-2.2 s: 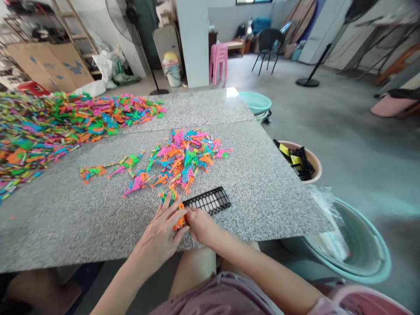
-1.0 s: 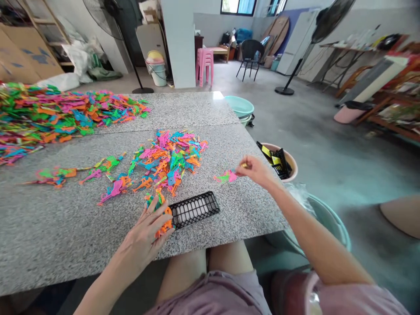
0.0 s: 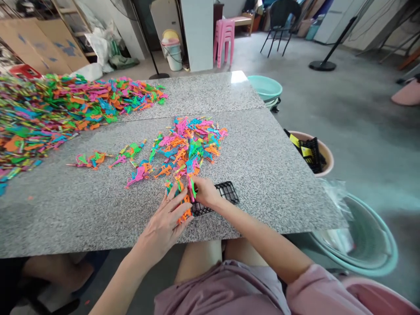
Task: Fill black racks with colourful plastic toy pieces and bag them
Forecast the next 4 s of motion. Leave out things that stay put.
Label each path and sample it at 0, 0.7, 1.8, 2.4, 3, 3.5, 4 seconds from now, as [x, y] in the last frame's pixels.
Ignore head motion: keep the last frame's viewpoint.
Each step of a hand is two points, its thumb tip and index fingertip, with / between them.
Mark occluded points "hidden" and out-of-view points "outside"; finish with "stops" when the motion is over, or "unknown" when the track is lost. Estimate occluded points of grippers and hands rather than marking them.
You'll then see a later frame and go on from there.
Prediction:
black plastic rack: [209, 199] [209, 199] [209, 199] [209, 199] [199, 200] stops
pink and blue toy gun: hidden hidden hidden [209, 195] [198, 199] [194, 201] [182, 207]
left hand: [188, 216]/[193, 207] [186, 212]/[191, 208] [181, 220]/[183, 220] [183, 221]/[184, 220] [181, 218]/[185, 198] [180, 218]/[183, 195] [185, 217]/[185, 206]
right hand: [191, 193]/[188, 191] [192, 169]/[184, 167] [202, 171]/[203, 173] [197, 212]/[198, 209] [187, 216]/[190, 216] [189, 217]/[191, 215] [207, 182]/[201, 182]

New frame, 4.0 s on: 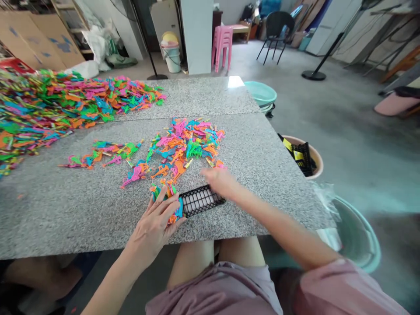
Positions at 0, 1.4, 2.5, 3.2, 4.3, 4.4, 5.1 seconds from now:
black plastic rack: [196, 202] [192, 202] [191, 199] [190, 198] [192, 215] [192, 216] [187, 216]
pink and orange toy gun: [218, 164] [176, 192] [177, 203] hidden hidden hidden hidden
pink and orange toy gun: hidden hidden hidden hidden [231, 181] [229, 192] [229, 199]
left hand: [181, 218]/[182, 207] [178, 217]/[181, 209] [177, 216]/[181, 201] [183, 213]/[183, 206] [177, 233]/[179, 222] [177, 234]/[178, 222] [171, 231]/[173, 219]
right hand: [203, 184]/[198, 183] [180, 198]/[174, 192] [187, 212]/[183, 205] [184, 158]/[173, 151] [237, 176]/[233, 178] [237, 189]/[234, 192] [213, 169]/[211, 173]

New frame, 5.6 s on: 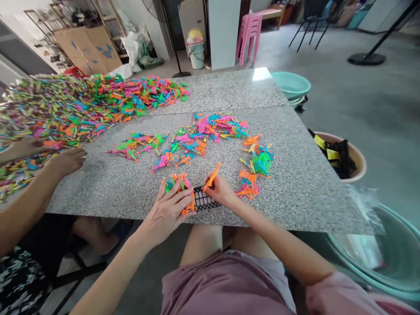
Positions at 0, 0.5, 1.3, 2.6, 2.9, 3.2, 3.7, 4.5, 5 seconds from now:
black plastic rack: [200, 199] [204, 193] [201, 191] [201, 191] [199, 190] [199, 188] [200, 193] [194, 193] [197, 192]
orange toy gun: [212, 178] [190, 187] hidden hidden hidden hidden hidden hidden hidden
blue and orange toy gun: [247, 176] [247, 176] [252, 166] [191, 193] hidden hidden hidden hidden hidden
pink and orange toy gun: [248, 190] [248, 190] [248, 190] [237, 177] [197, 179] [190, 185] hidden hidden hidden
green and blue toy gun: hidden hidden hidden hidden hidden [257, 161] [264, 160] [210, 184] [204, 192]
left hand: [193, 211]/[195, 201] [193, 208]/[195, 202] [191, 206]/[191, 204] [190, 204]/[191, 200] [190, 203]/[191, 201] [189, 200]/[193, 197] [192, 204]/[194, 198] stops
right hand: [205, 191]/[204, 187] [187, 186]/[183, 181] [241, 179]/[239, 179] [232, 180]/[229, 179] [192, 187]/[190, 182] [188, 186]/[184, 178] [243, 160]/[235, 157] [208, 199]/[207, 197] [201, 201]/[199, 199]

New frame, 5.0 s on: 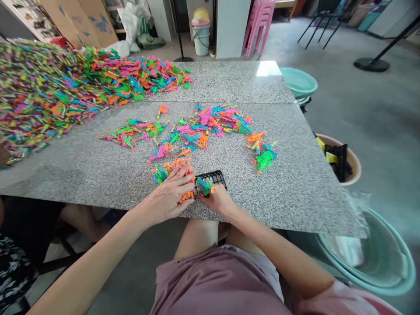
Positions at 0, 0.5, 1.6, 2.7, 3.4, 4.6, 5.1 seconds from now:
green and blue toy gun: [205, 186] [195, 187] hidden hidden hidden hidden hidden
green toy gun: [264, 160] [264, 160] [201, 170] [196, 175] hidden hidden hidden
green and blue toy gun: hidden hidden [271, 153] [273, 159] [216, 176] [200, 179] hidden
blue and orange toy gun: hidden hidden hidden [268, 149] [268, 149] [255, 172] [246, 172]
right hand: [200, 195]/[198, 193] [206, 194]/[200, 188] [195, 176]/[193, 172] [271, 152]/[265, 153] [203, 193]/[204, 192] [250, 172]/[247, 170] [248, 169]/[242, 167]

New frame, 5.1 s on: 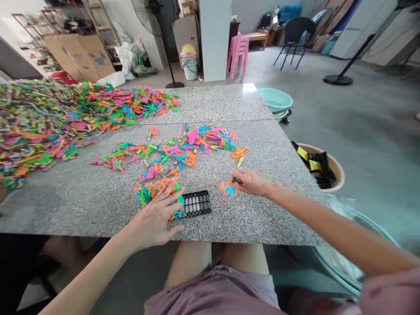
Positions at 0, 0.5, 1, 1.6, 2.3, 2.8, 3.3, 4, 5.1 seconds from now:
blue and orange toy gun: [229, 189] [184, 190] [183, 195] hidden hidden hidden hidden hidden hidden
orange toy gun: [240, 154] [240, 154] [240, 154] [248, 160] [198, 200] [182, 206] [183, 206] hidden hidden
green and blue toy gun: hidden hidden hidden hidden hidden hidden [226, 147] [242, 163] [185, 194]
left hand: [179, 224]/[181, 215] [180, 224]/[181, 215] [181, 221]/[183, 214] [180, 226]/[183, 215] [181, 227]/[186, 210] [187, 220]/[189, 200] [184, 213]/[188, 201] [184, 213]/[187, 205] [183, 214]/[187, 209]
right hand: [234, 184]/[229, 184] [187, 196]/[183, 194] [186, 196]/[180, 194] [245, 169]/[247, 169] [190, 213]/[193, 209] [189, 216]/[186, 207] [225, 153]/[226, 142] [235, 178]/[236, 179] [229, 170]/[230, 164]

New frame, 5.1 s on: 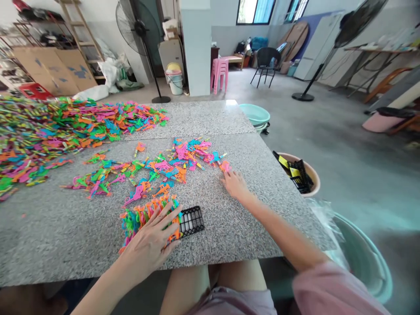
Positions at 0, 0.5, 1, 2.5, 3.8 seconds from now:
pink and orange toy gun: [225, 166] [226, 194] [192, 221] hidden hidden
blue and pink toy gun: [215, 157] [215, 157] [215, 157] [190, 209] hidden
pink and orange toy gun: hidden hidden [207, 161] [207, 161] [212, 191]
left hand: [176, 236]/[180, 230] [174, 237]/[181, 229] [174, 236]/[180, 229] [182, 236]/[186, 219] [180, 240]/[191, 215]
right hand: [221, 183]/[221, 176] [228, 184]/[227, 188] [187, 233]/[186, 230] [186, 212]/[183, 204] [214, 182]/[212, 185]

